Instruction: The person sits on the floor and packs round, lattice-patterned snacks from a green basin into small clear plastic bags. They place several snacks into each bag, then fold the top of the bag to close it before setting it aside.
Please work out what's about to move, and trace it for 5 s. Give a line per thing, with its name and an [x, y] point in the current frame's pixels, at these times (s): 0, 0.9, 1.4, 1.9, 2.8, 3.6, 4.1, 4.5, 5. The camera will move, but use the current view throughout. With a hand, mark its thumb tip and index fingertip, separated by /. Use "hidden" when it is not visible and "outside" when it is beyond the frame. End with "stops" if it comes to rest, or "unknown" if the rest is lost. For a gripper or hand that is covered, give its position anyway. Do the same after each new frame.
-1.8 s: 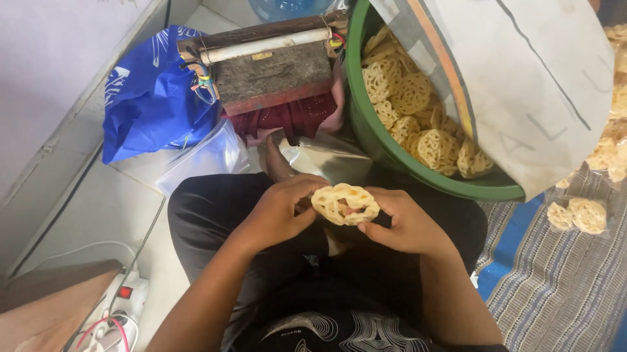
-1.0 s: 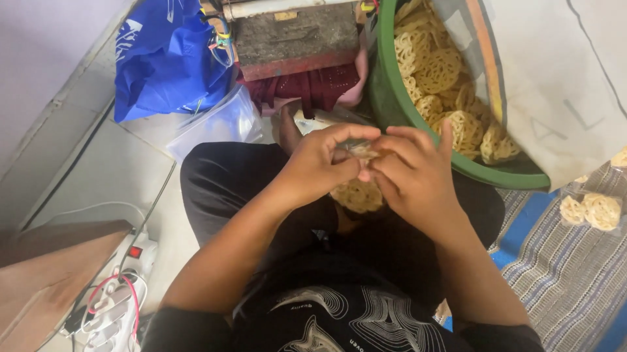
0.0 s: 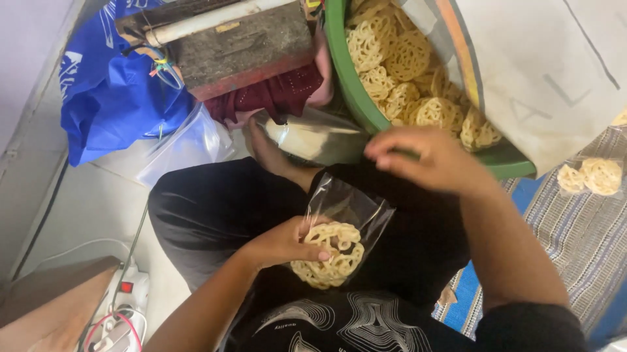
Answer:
clear plastic bag: [341, 230] [290, 167] [295, 164] [294, 163] [292, 161] [296, 166] [295, 165] [321, 153] [341, 195]
round lattice crackers: [328, 254] [292, 185] [293, 180] [294, 178] [294, 177] [296, 181] [295, 181] [317, 168] [326, 215]
broken lattice cracker piece: hidden hidden hidden hidden [377, 32] [393, 73] [383, 77] [416, 71] [361, 178]
left hand: [331, 262]/[346, 232] [285, 182]/[294, 154] [288, 178]/[295, 148] [286, 177]/[292, 146] [287, 175]/[295, 147] [286, 178]/[288, 152] [291, 177]/[294, 153] [315, 187]/[316, 137] [325, 223]/[340, 170]
right hand: [378, 157]/[370, 154] [368, 59]/[381, 23] [372, 59]/[374, 28] [365, 65]/[375, 46] [378, 41]/[381, 19] [378, 71]/[383, 86] [370, 68]/[370, 80] [423, 49]/[427, 40] [370, 159]/[351, 150]

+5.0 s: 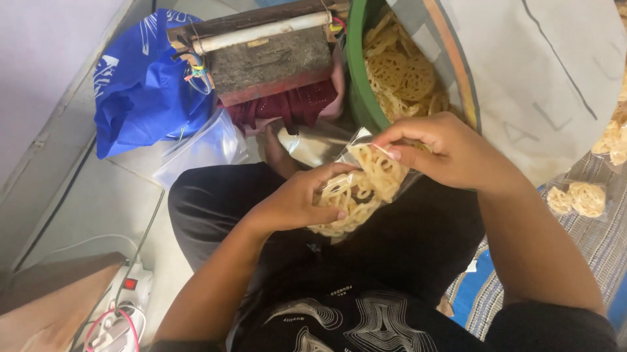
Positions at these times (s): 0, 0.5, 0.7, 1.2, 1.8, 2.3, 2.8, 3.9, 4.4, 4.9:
clear plastic bag: [361, 186] [332, 198] [324, 188] [321, 175] [310, 160] [283, 97] [280, 87] [316, 180] [360, 291] hidden
round lattice crackers: [345, 205] [324, 213] [310, 206] [314, 193] [305, 179] [284, 119] [283, 109] [300, 196] [330, 283] hidden
broken lattice cracker piece: [380, 170] [349, 195] [336, 186] [326, 172] [311, 165] [283, 84] [278, 69] [318, 179] [365, 282] hidden
left hand: [344, 212]/[358, 167] [341, 178]/[352, 173] [326, 168]/[338, 155] [293, 154]/[299, 143] [274, 148]/[279, 137] [245, 66]/[247, 69] [241, 47]/[243, 51] [271, 159]/[280, 158] [351, 322]/[338, 287] [314, 168]/[319, 142]
right hand: [390, 153]/[371, 146] [347, 169]/[339, 174] [353, 161]/[350, 142] [381, 149]/[374, 144] [353, 155]/[354, 146] [314, 47]/[316, 47] [306, 33]/[309, 37] [393, 144]/[376, 150] [338, 245]/[333, 213] [551, 158]/[525, 115]

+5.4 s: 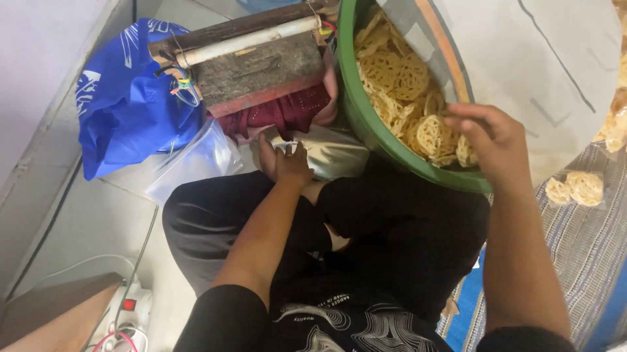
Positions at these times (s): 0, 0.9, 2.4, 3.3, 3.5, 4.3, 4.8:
clear plastic bag: hidden [280, 184] [330, 214] [341, 200] [335, 201] [343, 252] [293, 182]
round lattice crackers: hidden [384, 94] [399, 139] [345, 196] [334, 197] [341, 265] [296, 201]
left hand: [310, 166]/[303, 150] [273, 208]/[266, 200] [299, 201]/[315, 204] [331, 205]/[331, 176] [334, 206]/[335, 171] [345, 276]/[350, 246] [288, 197]/[294, 180]
right hand: [460, 129]/[455, 115] [383, 108]/[401, 107] [416, 145]/[415, 98] [352, 211]/[352, 186] [344, 222]/[340, 194] [355, 242]/[351, 238] [386, 107]/[391, 98]

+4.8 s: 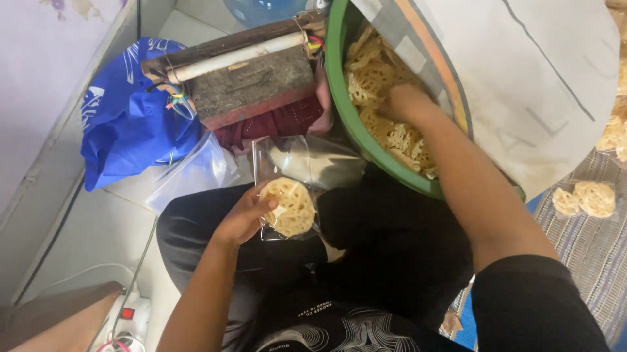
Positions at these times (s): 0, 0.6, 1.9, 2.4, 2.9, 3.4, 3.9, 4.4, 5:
clear plastic bag: [284, 189] [284, 181] [297, 173] [320, 206] [300, 228] [306, 212] [299, 213] [307, 192] [296, 185]
round lattice crackers: [287, 207] [288, 197] [298, 190] [309, 221] [300, 245] [304, 237] [292, 237] [300, 198] [293, 187]
broken lattice cracker piece: hidden [388, 81] [379, 80] [334, 191] [303, 214] [310, 207] [307, 212] [310, 190] [299, 180]
left hand: [278, 203]/[286, 186] [274, 188]/[283, 176] [298, 193]/[290, 160] [311, 229]/[310, 187] [301, 242]/[310, 201] [302, 240]/[298, 184] [273, 219]/[283, 195] [270, 192]/[265, 200] [257, 178]/[262, 177]
right hand: [377, 112]/[382, 104] [396, 91]/[405, 88] [383, 95]/[384, 83] [355, 195]/[320, 166] [325, 227]/[314, 212] [346, 190]/[344, 180] [361, 191]/[356, 184] [363, 182]/[373, 187] [342, 186]/[335, 181]

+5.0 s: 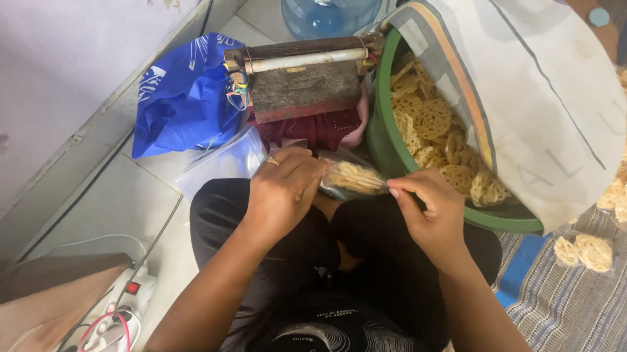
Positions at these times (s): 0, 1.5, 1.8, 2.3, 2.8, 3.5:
clear plastic bag: [354, 177] [315, 115] [316, 124] [352, 203] [374, 228] hidden
round lattice crackers: [351, 179] [316, 130] [313, 141] [341, 215] [378, 245] hidden
broken lattice cracker piece: [358, 173] [316, 93] [319, 108] [358, 195] [382, 220] hidden
left hand: [321, 165]/[327, 164] [282, 76]/[281, 79] [286, 93]/[288, 96] [322, 172]/[326, 174] [386, 228]/[380, 204] [348, 181]/[345, 172]
right hand: [393, 186]/[389, 180] [340, 67]/[343, 70] [346, 81]/[351, 80] [410, 185]/[400, 186] [368, 258]/[367, 242] [604, 246]/[603, 227]

